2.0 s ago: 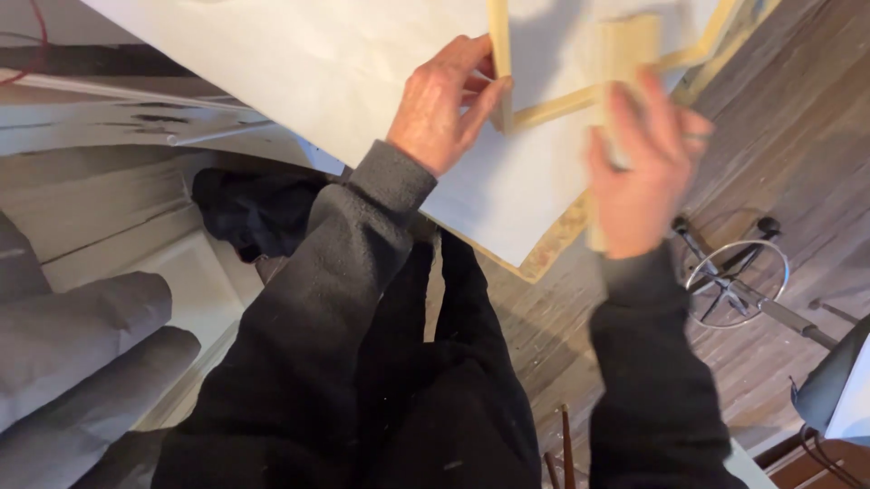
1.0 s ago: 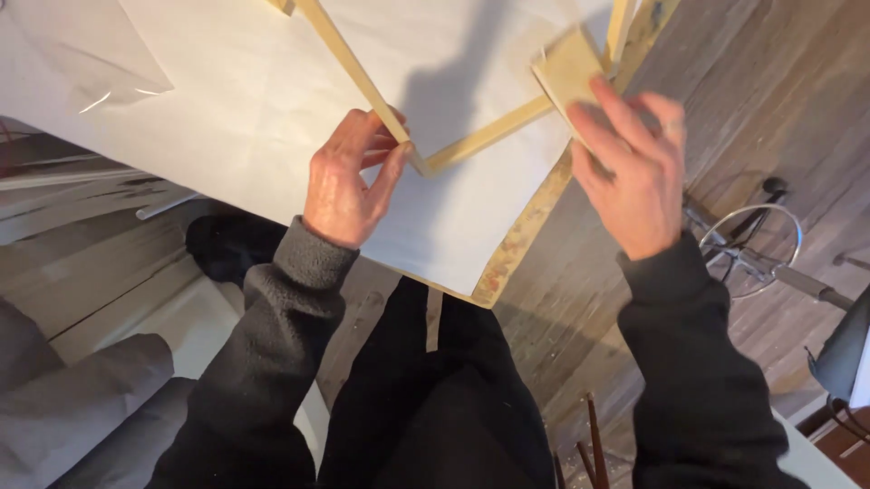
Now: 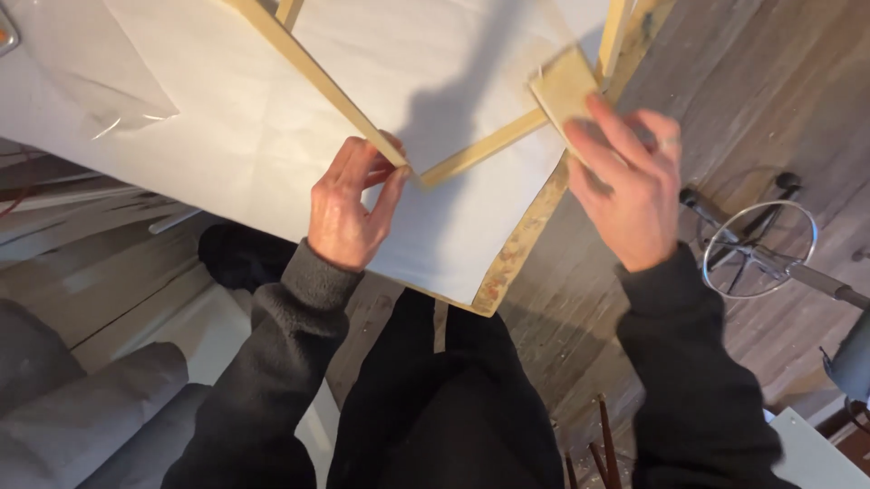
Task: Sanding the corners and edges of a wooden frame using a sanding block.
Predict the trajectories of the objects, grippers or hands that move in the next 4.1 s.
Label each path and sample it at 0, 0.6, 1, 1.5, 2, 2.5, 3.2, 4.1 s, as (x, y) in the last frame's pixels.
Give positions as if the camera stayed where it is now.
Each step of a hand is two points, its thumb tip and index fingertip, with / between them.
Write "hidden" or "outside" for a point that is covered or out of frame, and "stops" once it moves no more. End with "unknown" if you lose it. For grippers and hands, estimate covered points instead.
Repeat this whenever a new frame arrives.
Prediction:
light wooden frame: (435, 61) (429, 51) (426, 43) (434, 55) (421, 45) (429, 46) (450, 61) (435, 33)
long sanding block: (593, 136) (564, 130) (569, 164) (584, 127) (601, 157) (587, 113) (603, 147) (636, 274)
right hand: (567, 159)/(562, 136) (550, 153)/(545, 127) (553, 174)/(545, 151) (566, 148)/(550, 129) (574, 163)/(558, 144) (564, 132)/(560, 105) (574, 174)/(567, 145) (617, 286)/(636, 255)

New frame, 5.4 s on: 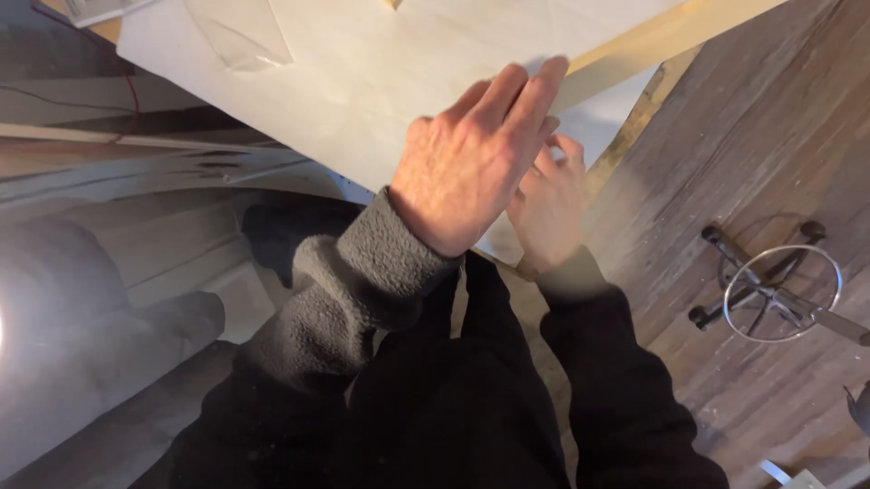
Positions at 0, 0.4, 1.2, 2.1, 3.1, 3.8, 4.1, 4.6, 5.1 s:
light wooden frame: (639, 48) (562, 82) (553, 90) (560, 93) (560, 81) (555, 73) (557, 76) (559, 72) (570, 73)
long sanding block: (544, 170) (507, 156) (497, 145) (488, 130) (488, 155) (498, 136) (512, 131) (482, 163) (562, 99)
left hand: (538, 105)/(553, 53) (461, 156)/(427, 58) (440, 135)/(434, 111) (423, 152)/(420, 133) (428, 137)/(411, 84) (424, 139)/(405, 72) (426, 142)/(404, 72) (427, 141)/(404, 73) (434, 143)/(435, 142)
right hand: (500, 175)/(502, 152) (496, 165)/(481, 128) (486, 164)/(472, 130) (470, 159)/(462, 121) (473, 177)/(459, 151) (482, 171)/(469, 142) (494, 167)/(477, 130) (476, 182)/(460, 151) (536, 125)/(516, 99)

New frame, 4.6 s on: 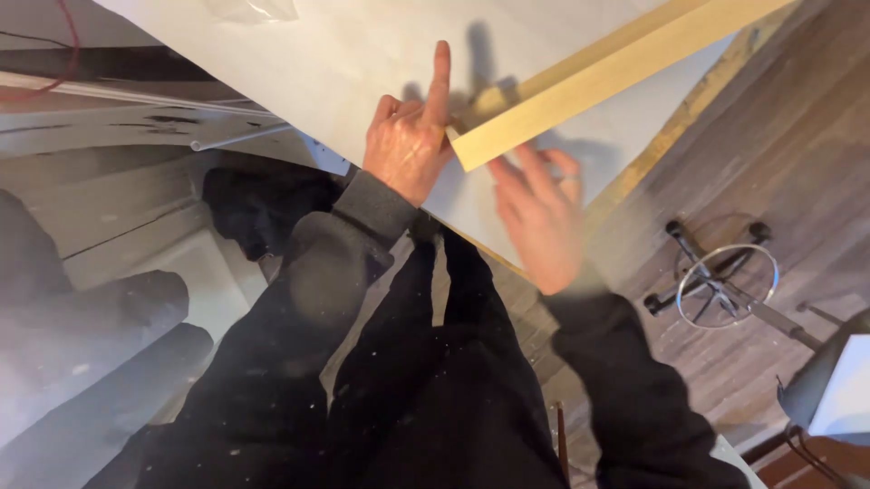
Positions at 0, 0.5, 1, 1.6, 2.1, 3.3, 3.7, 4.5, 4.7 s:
light wooden frame: (612, 75) (617, 76) (642, 64) (655, 53) (644, 55) (649, 62) (667, 57) (659, 63) (667, 57)
long sanding block: (523, 170) (618, 108) (544, 143) (651, 81) (644, 75) (635, 54) (629, 119) (675, 49) (670, 102)
left hand: (448, 131)/(441, 54) (456, 134)/(458, 133) (465, 140)/(457, 137) (465, 134)/(461, 129) (546, 122)/(544, 89) (554, 106)/(558, 78) (542, 105)/(558, 85) (533, 112)/(549, 91) (538, 106)/(556, 86)
right hand: (513, 188)/(503, 154) (583, 132)/(569, 102) (542, 153)/(527, 130) (627, 112)/(630, 66) (607, 116)/(620, 60) (609, 96)/(616, 50) (608, 122)/(602, 94) (635, 85)/(635, 53) (627, 106)/(625, 75)

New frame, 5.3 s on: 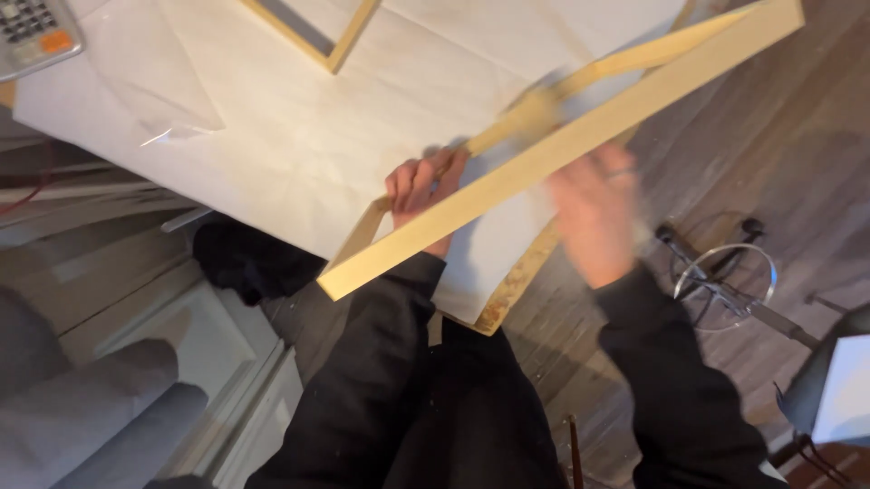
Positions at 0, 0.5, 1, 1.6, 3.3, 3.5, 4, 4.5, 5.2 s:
light wooden frame: (560, 129) (558, 142) (559, 126) (542, 138) (536, 139) (537, 138) (549, 153) (468, 95) (451, 77)
long sanding block: (568, 174) (552, 162) (578, 124) (570, 146) (602, 141) (596, 134) (597, 137) (610, 154) (594, 158)
left hand: (460, 176)/(465, 155) (457, 176)/(471, 158) (459, 174)/(473, 156) (462, 175)/(469, 157) (447, 264)/(445, 241) (393, 265)/(341, 219) (385, 233)/(379, 214) (389, 234)/(380, 220) (378, 225)/(367, 208)
right hand: (548, 182)/(533, 146) (543, 163)/(525, 136) (560, 143)/(547, 116) (548, 154)/(541, 121) (570, 144)/(561, 112) (564, 148)/(566, 118) (575, 163)/(569, 120) (583, 162)/(572, 135) (569, 167)/(570, 138)

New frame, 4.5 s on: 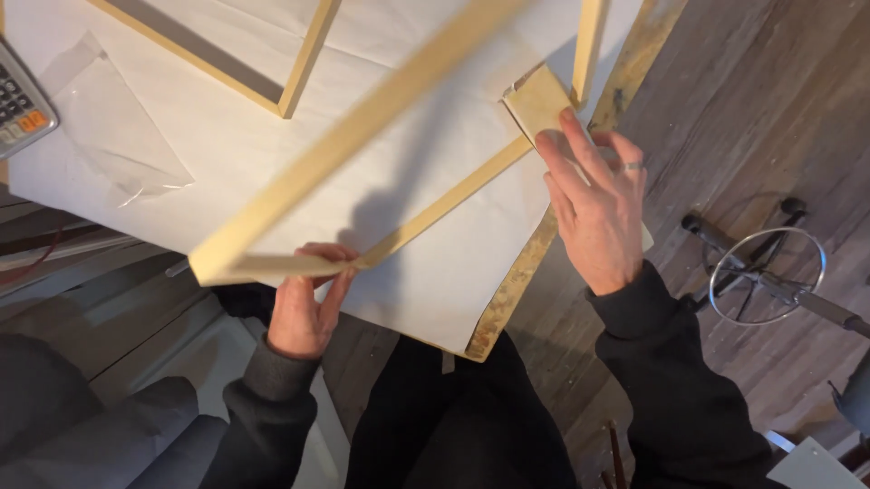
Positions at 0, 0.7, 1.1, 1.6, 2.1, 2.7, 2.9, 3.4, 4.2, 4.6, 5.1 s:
light wooden frame: (421, 115) (400, 100) (396, 92) (403, 100) (403, 116) (410, 159) (404, 164) (400, 182) (395, 165) (378, 135) (431, 140)
long sanding block: (574, 163) (560, 167) (580, 142) (582, 199) (504, 200) (478, 246) (421, 296) (398, 294) (452, 269) (510, 213) (643, 287)
left hand: (354, 267)/(344, 254) (343, 258)/(330, 242) (341, 256)/(326, 238) (343, 256)/(333, 240) (345, 246)/(335, 232) (343, 243)/(336, 226) (341, 239)/(331, 227) (343, 236)/(330, 208) (345, 247)/(335, 229) (341, 253)/(332, 236) (388, 308)/(381, 286)
right hand: (547, 174)/(530, 148) (536, 179)/(530, 149) (555, 164)/(542, 131) (548, 209)/(538, 181) (496, 209)/(478, 189) (462, 261)/(452, 236) (411, 302)/(389, 280) (387, 308)/(371, 283) (434, 285)/(417, 261) (496, 244)/(479, 213) (632, 295)/(663, 259)

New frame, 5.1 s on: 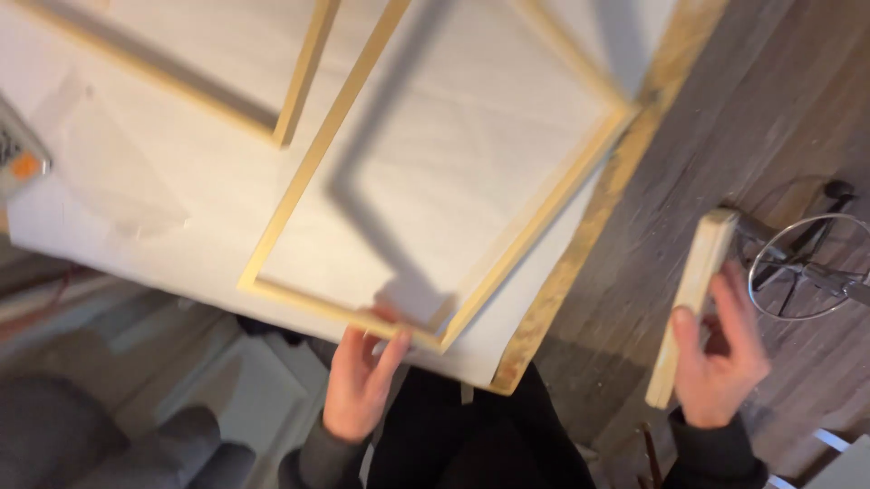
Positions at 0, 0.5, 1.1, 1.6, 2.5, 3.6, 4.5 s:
light wooden frame: (442, 156) (439, 175) (488, 209) (474, 290) (459, 297) (454, 296) (462, 298)
long sanding block: (691, 307) (694, 312) (668, 341) (563, 394) (544, 373) (513, 412) (551, 355)
left hand: (405, 342)/(396, 317) (414, 346)/(408, 325) (486, 381)/(491, 354) (500, 408)/(501, 408) (516, 404)/(538, 333) stops
right hand: (678, 316)/(713, 275) (683, 322)/(717, 284) (672, 350)/(699, 314) (570, 396)/(592, 368) (532, 383)/(566, 354) (514, 407)/(544, 365) (539, 377)/(567, 338)

